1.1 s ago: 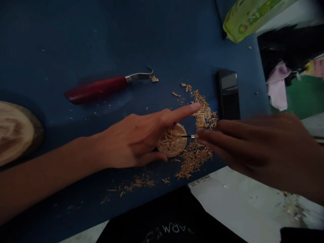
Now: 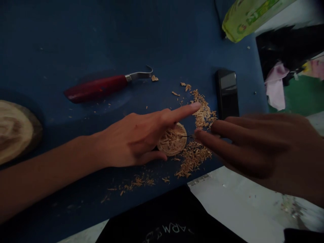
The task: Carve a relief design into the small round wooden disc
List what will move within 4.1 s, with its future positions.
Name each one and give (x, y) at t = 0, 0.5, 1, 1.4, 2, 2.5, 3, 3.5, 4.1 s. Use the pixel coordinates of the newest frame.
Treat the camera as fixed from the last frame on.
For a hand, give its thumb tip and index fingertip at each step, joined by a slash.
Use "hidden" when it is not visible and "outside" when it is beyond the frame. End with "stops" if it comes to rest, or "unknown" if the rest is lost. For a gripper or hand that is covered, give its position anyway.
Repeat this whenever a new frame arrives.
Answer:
small round wooden disc: (173, 140) (172, 140) (173, 140) (172, 142) (170, 144) (172, 145) (171, 144) (173, 145) (171, 147)
thin wooden-handled carving gouge: (192, 136) (193, 135) (191, 138) (194, 142) (201, 140) (196, 151) (205, 144) (209, 142) (183, 140)
left hand: (176, 159)/(204, 101) (172, 154)/(196, 103) (171, 151)/(196, 103) (169, 153)/(195, 104) (170, 154)/(196, 104) (173, 148)/(201, 109) (171, 148)/(198, 106) (162, 150)/(197, 110) (168, 148)/(201, 109)
right hand: (217, 136)/(208, 145) (220, 133)/(208, 142) (214, 139)/(207, 149) (228, 141)/(205, 144) (214, 147)/(210, 164) (196, 152)/(186, 147) (202, 146)/(193, 138) (215, 146)/(205, 152) (195, 159)/(197, 160)

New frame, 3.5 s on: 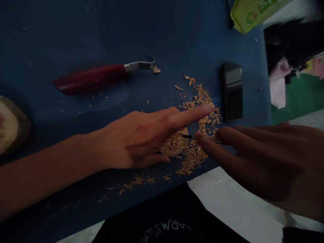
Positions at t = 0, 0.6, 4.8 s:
thin wooden-handled carving gouge: (213, 140) (185, 138) (202, 150)
left hand: (163, 147)/(204, 105) (169, 146)/(208, 104) (169, 147)/(209, 90)
right hand: (219, 144)/(208, 150) (198, 157)/(199, 158) (229, 177)/(212, 157)

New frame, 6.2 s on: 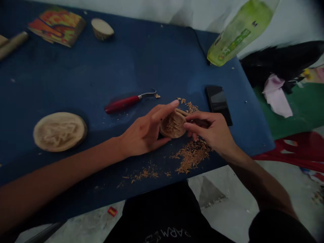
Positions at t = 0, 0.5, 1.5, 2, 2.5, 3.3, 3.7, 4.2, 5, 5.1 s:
small round wooden disc: (173, 124) (169, 124) (168, 124) (169, 114) (155, 128) (163, 130) (167, 133) (167, 133) (167, 136) (167, 136)
thin wooden-handled carving gouge: (192, 118) (188, 109) (194, 114) (221, 98) (215, 101) (211, 101) (196, 108) (187, 117) (185, 149) (187, 151)
left hand: (171, 139)/(172, 104) (157, 140)/(135, 89) (170, 144)/(157, 87) (170, 132)/(151, 70) (165, 116)/(165, 105) (159, 141)/(171, 98) (165, 149)/(170, 97) (167, 152)/(168, 98) (165, 151)/(174, 102) (165, 150)/(174, 103)
right hand: (181, 122)/(180, 124) (186, 113)/(175, 107) (180, 119)/(179, 123) (217, 95)/(195, 97) (208, 100)/(192, 105) (199, 104)/(190, 109) (183, 109)/(190, 115) (192, 122)/(182, 121) (201, 156)/(181, 152) (197, 160)/(178, 154)

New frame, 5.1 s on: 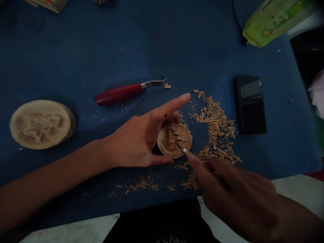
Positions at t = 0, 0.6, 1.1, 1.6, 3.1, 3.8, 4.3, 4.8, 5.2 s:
thin wooden-handled carving gouge: (198, 161) (199, 156) (200, 156) (200, 154) (194, 150) (196, 150) (194, 149) (191, 146) (196, 144)
left hand: (169, 154)/(191, 95) (169, 160)/(186, 92) (170, 152)/(190, 96) (176, 154)/(189, 91) (178, 151)/(192, 87) (177, 153)/(192, 89) (177, 150)/(197, 89) (175, 151)/(197, 84) (176, 149)/(196, 89)
right hand: (212, 178)/(185, 162) (217, 168)/(191, 157) (211, 164)/(187, 155) (212, 162)/(192, 153) (204, 160)/(188, 153) (203, 153)/(189, 150) (206, 151)/(189, 147) (203, 150)/(186, 146) (205, 148)/(190, 145)

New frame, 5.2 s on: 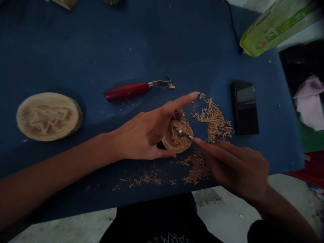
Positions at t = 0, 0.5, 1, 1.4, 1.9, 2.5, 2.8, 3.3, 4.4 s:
thin wooden-handled carving gouge: (197, 141) (192, 141) (198, 144) (192, 141) (199, 142) (203, 145) (194, 138) (194, 137) (205, 142)
left hand: (179, 145)/(204, 88) (182, 149)/(201, 91) (181, 148)/(203, 89) (180, 147)/(201, 97) (178, 148)/(201, 91) (177, 150)/(198, 96) (178, 151)/(195, 92) (177, 152)/(198, 92) (178, 151)/(198, 95)
right hand: (206, 145)/(192, 142) (202, 146)/(189, 144) (206, 151)/(190, 145) (202, 144)/(190, 141) (205, 145)/(191, 141) (209, 147)/(193, 144) (204, 141)/(190, 139) (204, 144)/(190, 140) (211, 149)/(194, 142)

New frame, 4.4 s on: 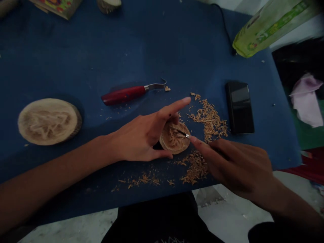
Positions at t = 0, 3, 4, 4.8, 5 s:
thin wooden-handled carving gouge: (200, 142) hidden (195, 128) (199, 131) (193, 134)
left hand: (174, 152)/(190, 97) (168, 153)/(182, 92) (172, 157)/(186, 97) (171, 153)/(187, 98) (169, 150)/(189, 99)

